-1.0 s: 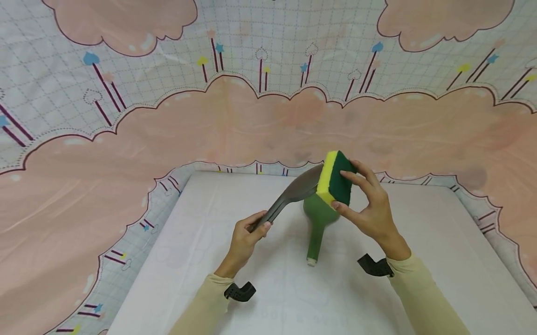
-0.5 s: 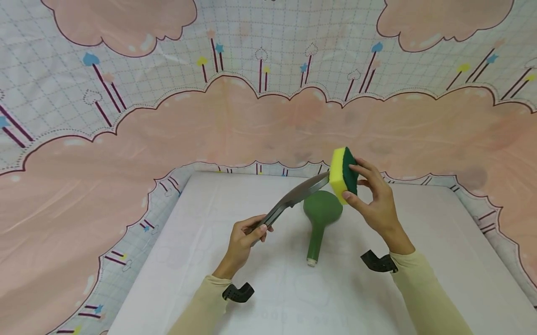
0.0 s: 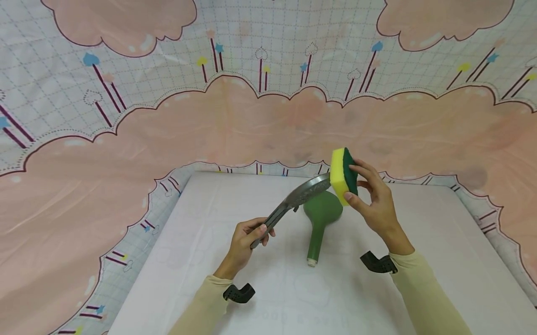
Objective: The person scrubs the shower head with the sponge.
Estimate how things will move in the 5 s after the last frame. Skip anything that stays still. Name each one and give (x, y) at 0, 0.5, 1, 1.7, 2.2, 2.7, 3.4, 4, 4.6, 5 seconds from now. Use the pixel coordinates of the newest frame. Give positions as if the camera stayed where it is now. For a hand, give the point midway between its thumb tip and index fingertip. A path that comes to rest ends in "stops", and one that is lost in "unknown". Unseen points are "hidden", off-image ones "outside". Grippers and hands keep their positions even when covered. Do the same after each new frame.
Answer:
gray shower head: (292, 200) (290, 197) (292, 199) (291, 194) (292, 193) (291, 189) (294, 196) (292, 193) stops
yellow and green sponge: (344, 175) (343, 179) (346, 178) (345, 180) (344, 177) (338, 181) (329, 185) (323, 190) (311, 198) (307, 204)
left hand: (265, 225) (263, 224) (264, 226) (265, 223) (269, 223) (271, 220) (287, 232) (284, 224) (281, 217) (280, 214)
right hand: (342, 181) (343, 183) (345, 181) (344, 182) (340, 183) (331, 191) (322, 195) (315, 200) (304, 208) (300, 215)

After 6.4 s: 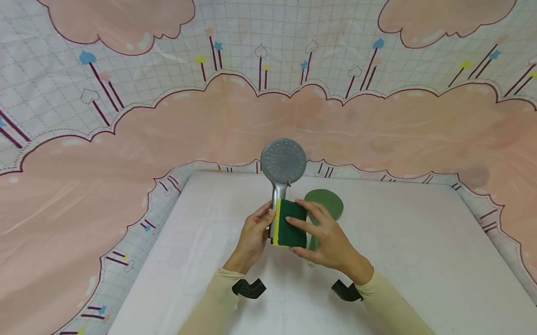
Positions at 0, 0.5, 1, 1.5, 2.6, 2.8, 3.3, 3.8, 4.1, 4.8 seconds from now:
gray shower head: (280, 183) (279, 185) (280, 187) (283, 190) (288, 190) (286, 192) (285, 195) (287, 191) (288, 190) (279, 192)
yellow and green sponge: (289, 223) (294, 216) (295, 219) (296, 218) (299, 217) (299, 218) (299, 224) (299, 216) stops
left hand: (270, 205) (271, 209) (272, 210) (272, 211) (275, 215) (277, 219) (275, 218) (276, 214) stops
right hand: (283, 235) (286, 227) (287, 230) (288, 230) (292, 229) (292, 229) (291, 235) (292, 229) stops

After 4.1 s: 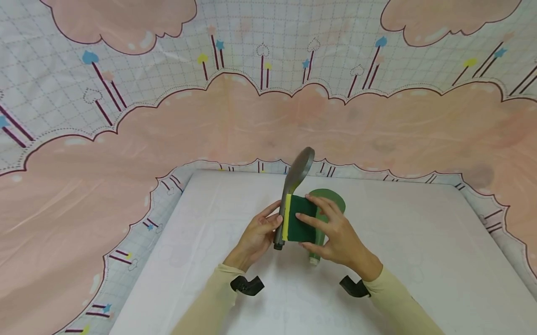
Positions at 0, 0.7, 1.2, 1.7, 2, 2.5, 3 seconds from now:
gray shower head: (289, 189) (281, 191) (287, 192) (287, 192) (286, 194) (279, 200) (276, 206)
yellow and green sponge: (300, 218) (301, 217) (302, 217) (303, 213) (302, 219) (321, 216) (342, 214)
left hand: (278, 208) (279, 211) (280, 210) (280, 211) (278, 211) (272, 214) (268, 217)
right hand: (292, 230) (293, 229) (295, 229) (296, 225) (295, 231) (312, 228) (335, 223)

